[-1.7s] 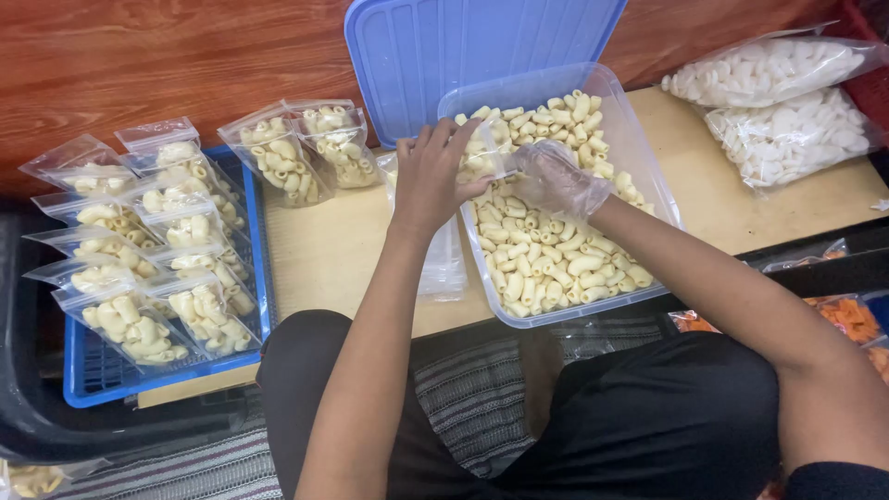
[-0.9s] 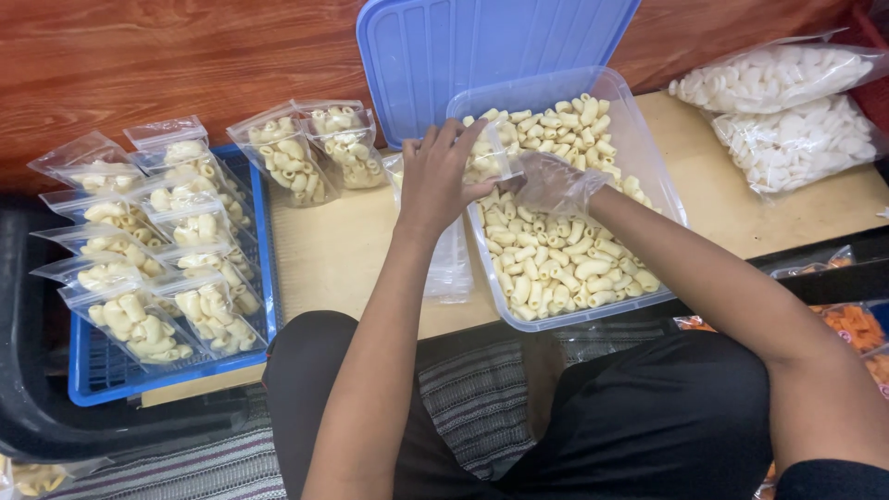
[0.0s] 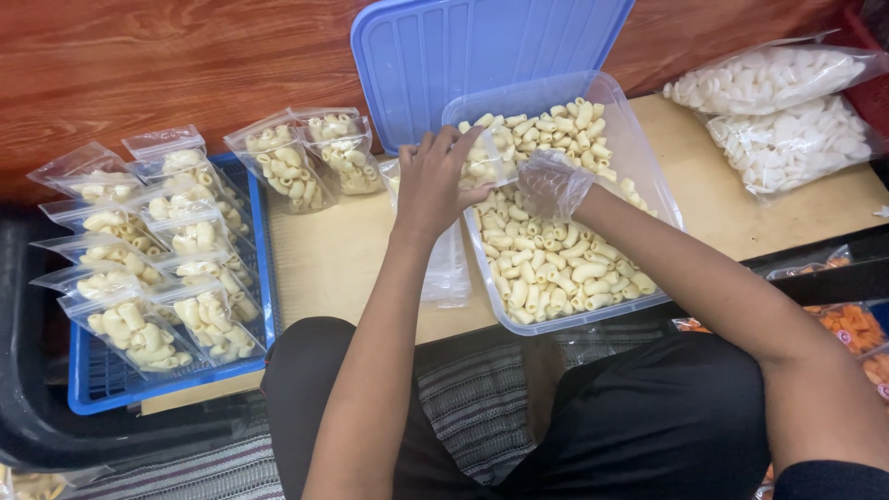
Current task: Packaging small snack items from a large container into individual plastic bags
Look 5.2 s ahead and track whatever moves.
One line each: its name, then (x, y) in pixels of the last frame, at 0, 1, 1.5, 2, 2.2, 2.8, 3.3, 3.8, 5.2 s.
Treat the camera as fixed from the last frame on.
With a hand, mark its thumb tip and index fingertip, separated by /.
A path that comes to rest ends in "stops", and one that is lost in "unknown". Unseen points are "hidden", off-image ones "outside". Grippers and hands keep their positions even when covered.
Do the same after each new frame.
small clear zip bag of pale snacks: (483, 158) (480, 164) (481, 164) (487, 163) (487, 164) (487, 163) (480, 165) (474, 160) (432, 213)
left hand: (487, 194)/(479, 131) (482, 199)/(480, 136) (486, 201)/(483, 138) (494, 201)/(489, 134) (495, 200)/(493, 135) (496, 194)/(487, 133) (494, 191)/(482, 129) (498, 187)/(469, 132) (477, 162)/(475, 150)
right hand: (514, 184)/(528, 195) (515, 193)/(520, 183) (522, 193)/(516, 176) (511, 173)/(514, 153) (505, 176)/(508, 158) (522, 156)/(518, 155) (491, 181)/(490, 163) (488, 176)/(491, 153) (466, 186)/(468, 162)

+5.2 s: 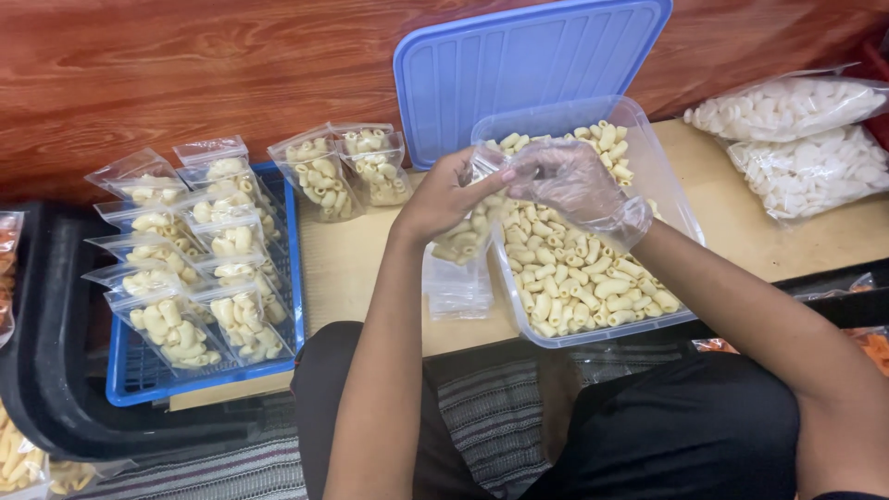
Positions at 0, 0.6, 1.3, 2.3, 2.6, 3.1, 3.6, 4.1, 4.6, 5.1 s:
small clear zip bag of pale snacks: (467, 219) (463, 200) (472, 216) (473, 211) (474, 211) (471, 217) (470, 219) (471, 220) (474, 212) (474, 213)
left hand: (513, 173)/(510, 162) (499, 180)/(484, 149) (516, 201)/(505, 176) (515, 190)/(507, 172) (517, 199)/(506, 175) (517, 197)/(509, 174) (517, 193)/(505, 173) (521, 197)/(510, 178) (514, 181)/(504, 170) (495, 179)/(487, 173)
right hand: (500, 195)/(503, 173) (496, 145)/(486, 127) (492, 173)/(482, 158) (498, 184)/(497, 172) (505, 164)/(497, 153) (493, 185)/(494, 192) (495, 181)/(492, 181) (487, 182)/(478, 181) (503, 166)/(504, 152) (497, 177)/(501, 171)

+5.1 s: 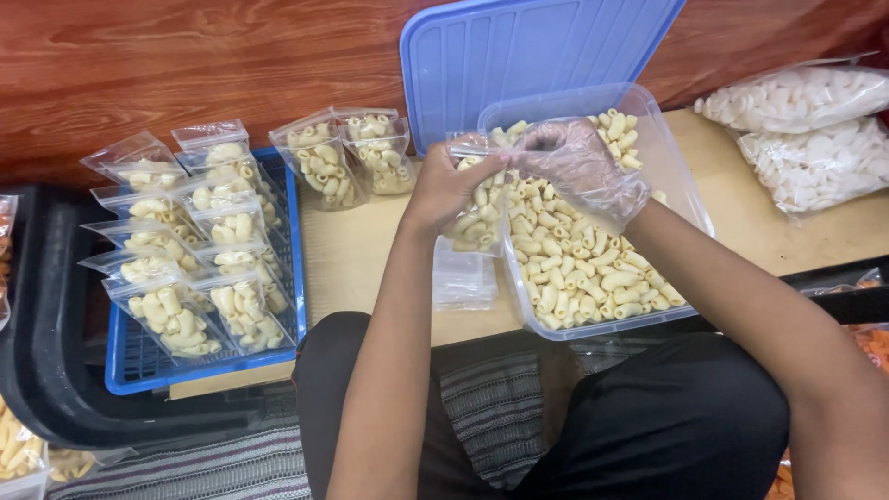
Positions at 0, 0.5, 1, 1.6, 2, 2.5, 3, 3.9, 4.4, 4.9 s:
small clear zip bag of pale snacks: (481, 201) (478, 195) (476, 197) (471, 194) (467, 199) (457, 205) (446, 211) (448, 223) (433, 233) (429, 231)
left hand: (502, 167)/(494, 160) (503, 162)/(497, 152) (508, 156)/(500, 146) (481, 154)/(482, 148) (474, 165)/(472, 152) (446, 158)/(446, 149) (433, 165)/(442, 155) (440, 186)/(445, 186) (439, 198)/(434, 187) (429, 190)/(426, 198)
right hand: (504, 164)/(509, 158) (500, 156)/(507, 156) (490, 163)/(496, 161) (483, 153)/(486, 148) (478, 162)/(478, 156) (449, 152)/(473, 164) (455, 168)/(470, 174) (456, 186)/(463, 181) (445, 198)/(445, 196) (443, 190)/(452, 192)

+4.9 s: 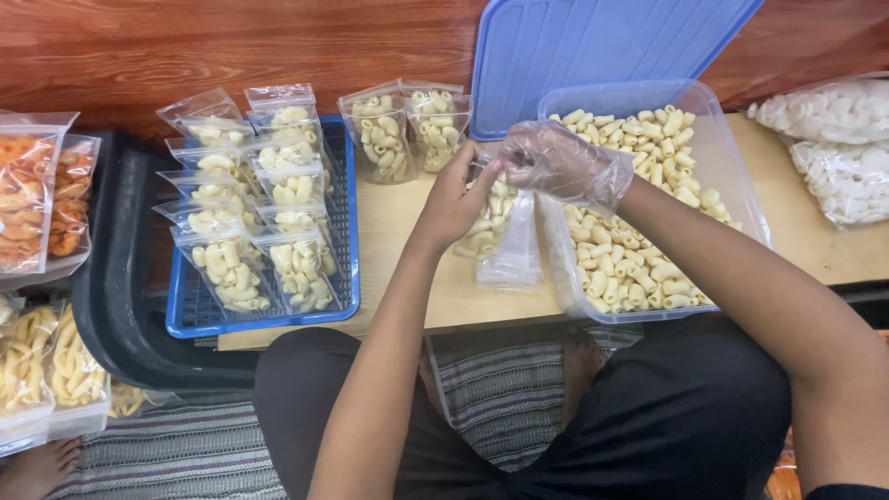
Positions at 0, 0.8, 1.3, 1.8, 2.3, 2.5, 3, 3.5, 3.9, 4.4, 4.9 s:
small clear zip bag of pale snacks: (489, 207) (467, 210) (464, 213) (469, 213) (472, 212) (474, 216) (482, 214) (480, 206) (472, 193) (463, 184) (395, 159)
left hand: (498, 165)/(492, 174) (489, 200)/(482, 185) (496, 205)/(488, 187) (501, 198)/(493, 180) (506, 197)/(497, 186) (506, 203)/(493, 195) (510, 203)/(495, 196) (504, 194)/(490, 186) (492, 179)/(478, 176) (482, 167)/(468, 165) (410, 170)/(383, 153)
right hand: (505, 168)/(514, 171) (484, 172)/(485, 178) (481, 178)/(482, 177) (476, 169)/(475, 169) (485, 167)/(484, 168) (489, 181)/(491, 179) (507, 192)/(508, 188) (506, 190)/(508, 185) (506, 181)/(511, 180) (500, 168)/(497, 165) (425, 129)/(427, 145)

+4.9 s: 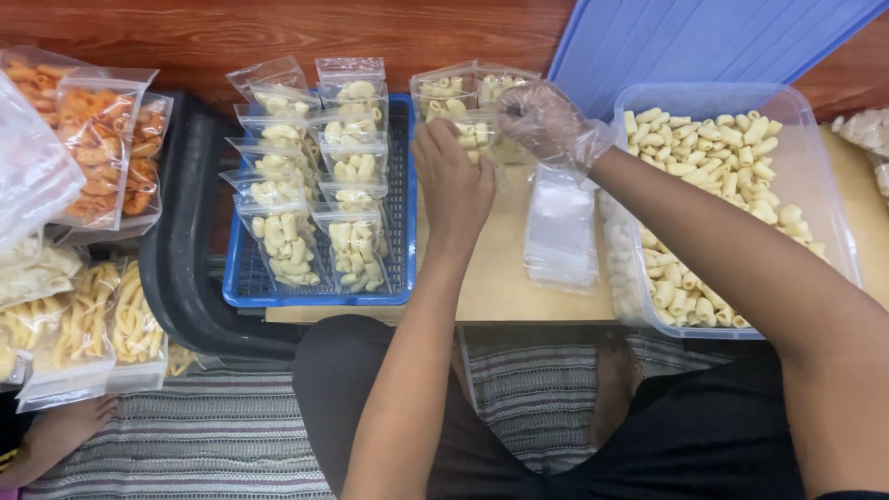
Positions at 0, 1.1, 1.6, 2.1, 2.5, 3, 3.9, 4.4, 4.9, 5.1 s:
small clear zip bag of pale snacks: (474, 147) (442, 148) stops
empty clear zip bag: hidden hidden hidden (572, 222) (569, 215) (565, 215) (571, 198) (562, 187) stops
left hand: (482, 160)/(461, 140) (483, 215)/(466, 195) (556, 237)/(516, 203) (579, 246)/(522, 212) (585, 262)/(541, 200) (572, 255)/(542, 185) (541, 187)/(533, 160) (555, 180)/(534, 156) (547, 178)/(529, 156) (534, 182)/(534, 167)
right hand: (501, 118)/(503, 135) (466, 127)/(481, 124) (541, 171)/(554, 165) (549, 205)/(560, 199) (548, 212)/(551, 200) (551, 210)/(550, 185) (544, 211)/(553, 148) (543, 217)/(545, 157) (549, 216)/(548, 163) (551, 216)/(548, 159)

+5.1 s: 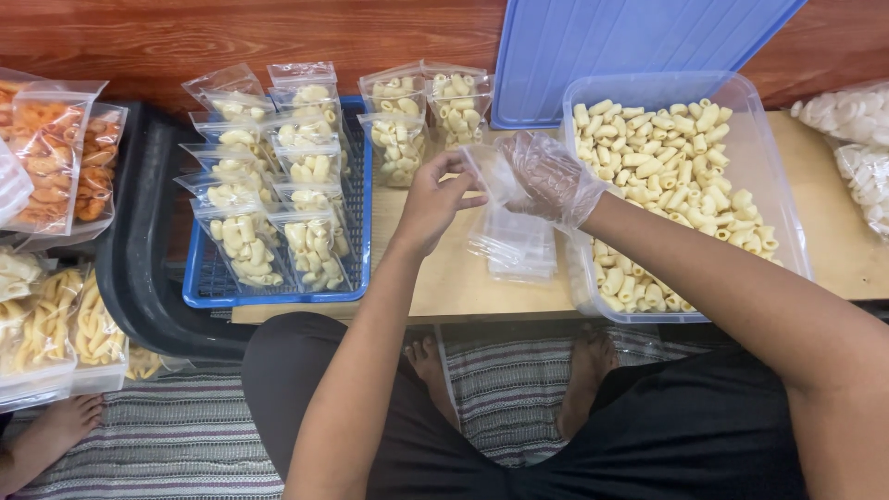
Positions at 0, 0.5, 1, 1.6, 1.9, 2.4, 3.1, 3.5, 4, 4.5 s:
empty clear zip bag: (495, 175) (494, 171) (500, 176) (509, 175) (519, 170) (522, 175) (587, 166) (648, 151) (628, 156) (626, 152)
left hand: (477, 173)/(479, 159) (473, 175)/(474, 163) (489, 166)/(484, 156) (499, 191)/(494, 182) (504, 192)/(506, 209) (511, 198)/(506, 216) (587, 205)/(579, 119) (640, 197)/(635, 116) (605, 198)/(585, 136) (602, 210)/(589, 143)
right hand: (505, 207)/(499, 152) (481, 169)/(490, 147) (476, 183)/(477, 163) (494, 203)/(494, 199) (498, 202)/(505, 208) (509, 208)/(522, 206) (560, 154)/(570, 174) (609, 150)/(617, 166) (638, 120)/(647, 99) (597, 165)/(616, 119)

